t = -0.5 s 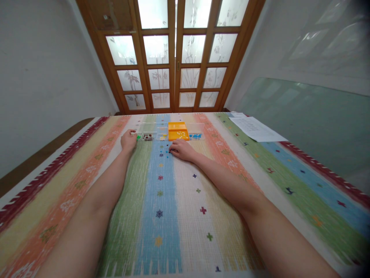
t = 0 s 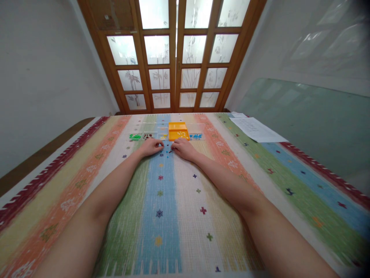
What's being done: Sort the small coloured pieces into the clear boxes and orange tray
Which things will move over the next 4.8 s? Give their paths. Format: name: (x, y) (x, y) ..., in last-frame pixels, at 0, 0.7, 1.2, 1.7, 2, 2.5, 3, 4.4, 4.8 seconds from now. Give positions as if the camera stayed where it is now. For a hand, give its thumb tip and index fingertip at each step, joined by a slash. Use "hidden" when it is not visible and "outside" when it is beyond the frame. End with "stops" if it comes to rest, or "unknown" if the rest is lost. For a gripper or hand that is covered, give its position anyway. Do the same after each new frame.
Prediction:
small dark brown piece: (170, 152) (170, 150) (157, 138) (144, 134) (144, 136) (144, 136) hidden hidden hidden
left hand: (163, 148)/(163, 148) (169, 152)/(170, 152) (157, 139)/(157, 139) (145, 135)/(144, 135) (144, 136)/(144, 137) (145, 136)/(144, 137) (145, 136)/(143, 137) (165, 146)/(165, 146) (165, 147)/(165, 147)
right hand: (174, 149)/(172, 150) (176, 147)/(174, 147) (175, 147)/(174, 148) (173, 149)/(172, 150) (170, 153)/(168, 152) (170, 154)/(168, 154) (173, 149)/(173, 150) (183, 144)/(182, 144) (180, 146)/(179, 147)

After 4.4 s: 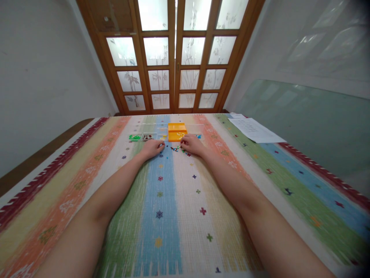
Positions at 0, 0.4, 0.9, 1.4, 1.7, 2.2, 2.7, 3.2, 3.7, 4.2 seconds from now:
small white piece: hidden (178, 146) (179, 143) (184, 135) (185, 134) hidden hidden hidden hidden hidden
small white piece: hidden hidden hidden hidden hidden hidden (174, 148) (174, 147) (182, 137) (185, 135)
right hand: (182, 144)/(181, 145) (180, 147)/(179, 147) (180, 143)/(179, 145) (186, 136)/(185, 136) (187, 134)/(184, 133) (178, 147)/(176, 149) (178, 149)/(174, 150) (176, 147)/(175, 148) (183, 138)/(182, 138) (187, 134)/(184, 133)

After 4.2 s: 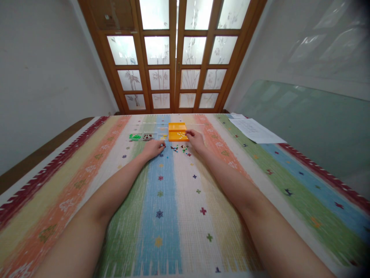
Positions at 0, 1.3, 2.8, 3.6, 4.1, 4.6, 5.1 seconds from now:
small dark brown piece: (165, 146) (146, 135) hidden hidden hidden hidden hidden
small dark brown piece: hidden (171, 147) (171, 147) (171, 147) (170, 149) (171, 148) (145, 134)
left hand: (164, 147)/(165, 147) (147, 135)/(146, 137) (165, 145)/(165, 145) (167, 147)/(167, 147) (169, 151)/(170, 150) (170, 151)/(171, 151) (145, 134)/(144, 134)
right hand: (188, 134)/(185, 133) (183, 143)/(182, 143) (186, 136)/(183, 135) (179, 145)/(178, 146) (175, 146)/(175, 147) (177, 144)/(177, 147) (175, 147)/(175, 149)

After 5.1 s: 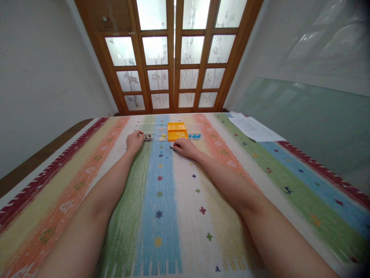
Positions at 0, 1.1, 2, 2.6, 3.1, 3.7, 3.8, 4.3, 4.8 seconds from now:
small blue piece: hidden (166, 156) (191, 134) hidden hidden hidden hidden hidden hidden
left hand: (144, 135)/(143, 135) (149, 137)/(149, 138) (157, 143)/(157, 143) (159, 144)/(160, 144) stops
right hand: (174, 147)/(174, 149) (168, 157)/(166, 158) (193, 134)/(191, 134) unknown

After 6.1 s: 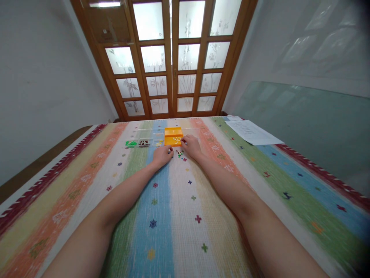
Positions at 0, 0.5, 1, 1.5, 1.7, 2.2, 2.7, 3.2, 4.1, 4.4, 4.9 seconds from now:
small dark brown piece: (172, 151) (140, 138) hidden hidden hidden hidden hidden hidden hidden hidden hidden
small dark brown piece: hidden (167, 153) (167, 153) (167, 153) (167, 153) (167, 152) (165, 149) (148, 140) hidden hidden hidden
small blue piece: hidden hidden hidden hidden hidden hidden hidden hidden (173, 148) (185, 140) (188, 138)
left hand: (173, 151)/(172, 151) (141, 138)/(141, 138) (148, 141)/(148, 139) (165, 152)/(167, 152) (165, 153)/(167, 153) (165, 153)/(167, 153) (165, 150)/(165, 150) (148, 140)/(147, 141) (161, 146)/(161, 147) (167, 150)/(168, 150) (170, 155)/(172, 154)
right hand: (183, 141)/(182, 142) (179, 146)/(178, 147) (178, 145)/(177, 146) (180, 145)/(177, 140) (180, 145)/(176, 141) (179, 146)/(176, 142) (179, 146)/(175, 143) (178, 147)/(175, 147) (174, 148)/(173, 150) (186, 140)/(185, 140) (190, 137)/(188, 138)

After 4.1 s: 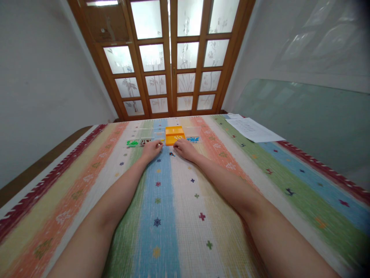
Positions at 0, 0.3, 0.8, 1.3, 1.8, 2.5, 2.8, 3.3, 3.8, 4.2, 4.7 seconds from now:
small blue piece: (174, 147) (186, 139) (189, 137) hidden hidden hidden hidden hidden hidden hidden hidden
small blue piece: hidden hidden hidden hidden (174, 156) (174, 156) (174, 156) (175, 152) (190, 137) (191, 135) hidden
left hand: (163, 145)/(162, 146) (168, 150)/(169, 149) (171, 154)/(174, 153) (173, 157)/(175, 156) (171, 154)/(173, 154) (169, 155)/(172, 154) (168, 154)/(171, 153) (167, 155)/(170, 155) (168, 155)/(170, 155) (168, 153)/(170, 153) (168, 150)/(168, 152)
right hand: (176, 147)/(174, 149) (187, 138)/(186, 139) (191, 136)/(189, 137) (188, 137)/(186, 137) (183, 141)/(181, 141) (180, 145)/(179, 146) (177, 153)/(178, 153) (177, 152)/(176, 154) (191, 136)/(190, 138) (192, 135)/(192, 137) (195, 133)/(193, 137)

